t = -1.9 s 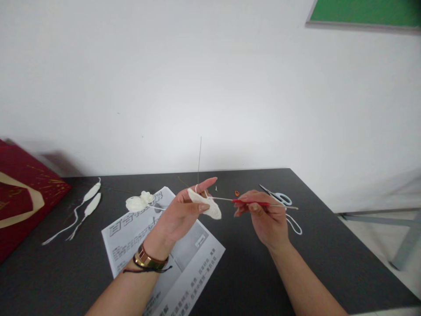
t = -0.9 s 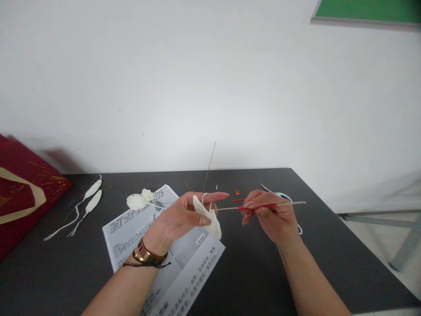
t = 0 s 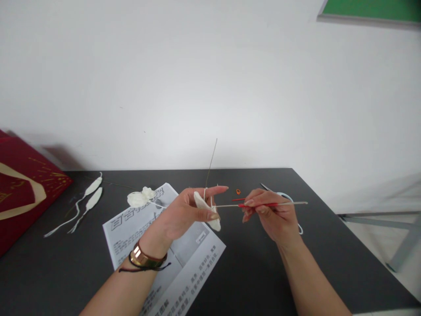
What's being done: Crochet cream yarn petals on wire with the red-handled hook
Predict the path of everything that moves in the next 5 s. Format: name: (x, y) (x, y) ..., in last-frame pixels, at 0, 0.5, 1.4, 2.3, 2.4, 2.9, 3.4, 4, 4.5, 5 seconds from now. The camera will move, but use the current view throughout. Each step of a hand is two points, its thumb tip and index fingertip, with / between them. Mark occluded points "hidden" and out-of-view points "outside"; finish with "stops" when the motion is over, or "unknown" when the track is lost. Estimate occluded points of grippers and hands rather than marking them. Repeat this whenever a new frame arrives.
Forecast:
red-handled crochet hook: (255, 205) (255, 207) (238, 194) (240, 195) (240, 195) (241, 196) (244, 202) (251, 200) (255, 200) (240, 193)
cream crocheted petal on wire: (208, 212) (207, 214) (213, 198) (208, 201) (209, 200) (213, 199) (210, 195) (202, 196) (203, 205) (212, 195)
left hand: (220, 216)/(225, 190) (217, 222)/(228, 197) (225, 201)/(224, 180) (221, 199)/(223, 187) (220, 198)/(216, 178) (222, 197)/(215, 179) (217, 193)/(218, 178) (212, 197)/(214, 181) (211, 208)/(218, 192) (220, 194)/(217, 177)
right hand: (258, 207)/(253, 205) (259, 208)/(252, 206) (244, 189)/(237, 190) (243, 189)/(237, 192) (243, 189)/(237, 191) (242, 192)/(235, 192) (239, 203)/(234, 199) (250, 201)/(244, 198) (258, 197)/(251, 200) (243, 190)/(238, 188)

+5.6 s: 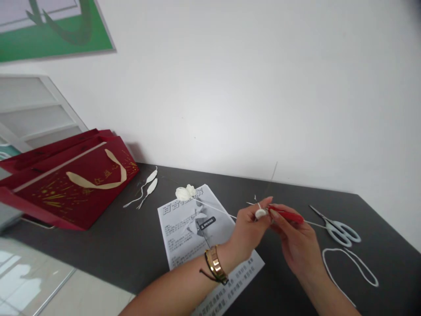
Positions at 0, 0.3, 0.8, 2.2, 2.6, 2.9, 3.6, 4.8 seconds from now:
red-handled crochet hook: (287, 215) (284, 216) (285, 220) (306, 219) (299, 220) (295, 216) (297, 216) (305, 220)
cream crocheted petal on wire: (262, 214) (260, 215) (259, 216) (275, 222) (269, 215) stops
left hand: (279, 216)/(276, 200) (268, 208)/(271, 201) (266, 204)/(270, 197) (259, 224)/(265, 183) (278, 214)/(255, 177) (277, 213)/(254, 176) (273, 209)/(251, 175) (272, 213)/(253, 174)
right hand: (275, 213)/(276, 207) (273, 213)/(272, 207) (267, 217)/(270, 208) (282, 216)/(286, 214) (280, 215)/(281, 212) (288, 209)/(281, 203) (290, 213)/(280, 206) (289, 220)/(289, 209)

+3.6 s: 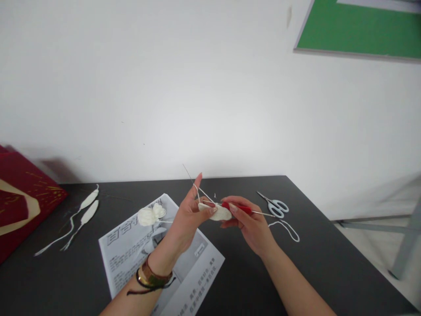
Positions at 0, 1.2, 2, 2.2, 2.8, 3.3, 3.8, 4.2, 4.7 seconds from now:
red-handled crochet hook: (237, 207) (242, 210) (245, 214) (243, 215) (242, 213) stops
right hand: (232, 206)/(225, 201) (232, 212)/(231, 203) (232, 214)/(230, 208) (230, 217)/(228, 210) (234, 214)/(228, 207) (232, 215)/(227, 208) (232, 216)/(227, 208) (232, 216)/(228, 209) (233, 213)/(230, 206)

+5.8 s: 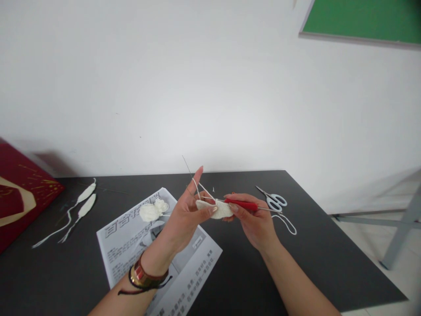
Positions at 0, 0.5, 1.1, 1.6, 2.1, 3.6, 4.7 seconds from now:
red-handled crochet hook: (241, 204) (241, 205) (246, 198) (249, 196) (244, 198) (241, 201) (240, 201)
right hand: (231, 207)/(229, 198) (230, 207)/(228, 199) (240, 194)/(239, 192) (245, 192)/(242, 193) (238, 194)/(237, 193) (232, 202)/(233, 196) (234, 206)/(232, 196)

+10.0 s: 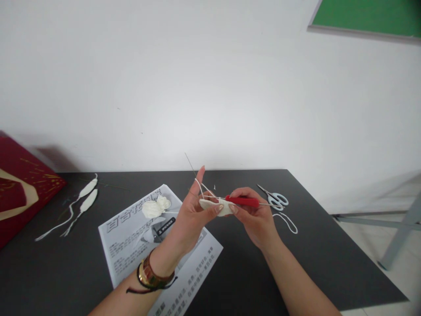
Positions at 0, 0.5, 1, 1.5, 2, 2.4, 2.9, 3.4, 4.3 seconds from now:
red-handled crochet hook: (243, 201) (243, 201) (244, 198) (244, 194) (255, 193) (259, 191) (228, 199) (238, 196) (244, 190)
cream crocheted petal on wire: (218, 206) (218, 206) (220, 206) (217, 204) (215, 206) (215, 205) (230, 228) (231, 229) (234, 235)
left hand: (222, 204)/(202, 169) (222, 204)/(201, 170) (223, 204)/(203, 168) (222, 202)/(201, 170) (221, 203)/(203, 169) (219, 204)/(196, 168) (235, 229)/(217, 179) (235, 229)/(219, 181) (238, 238)/(225, 184)
right hand: (231, 207)/(234, 198) (231, 206)/(234, 197) (244, 193)/(241, 190) (246, 189)/(243, 191) (261, 182)/(255, 191) (266, 182)/(259, 190) (225, 205)/(228, 205) (225, 201)/(233, 201) (232, 193)/(233, 196)

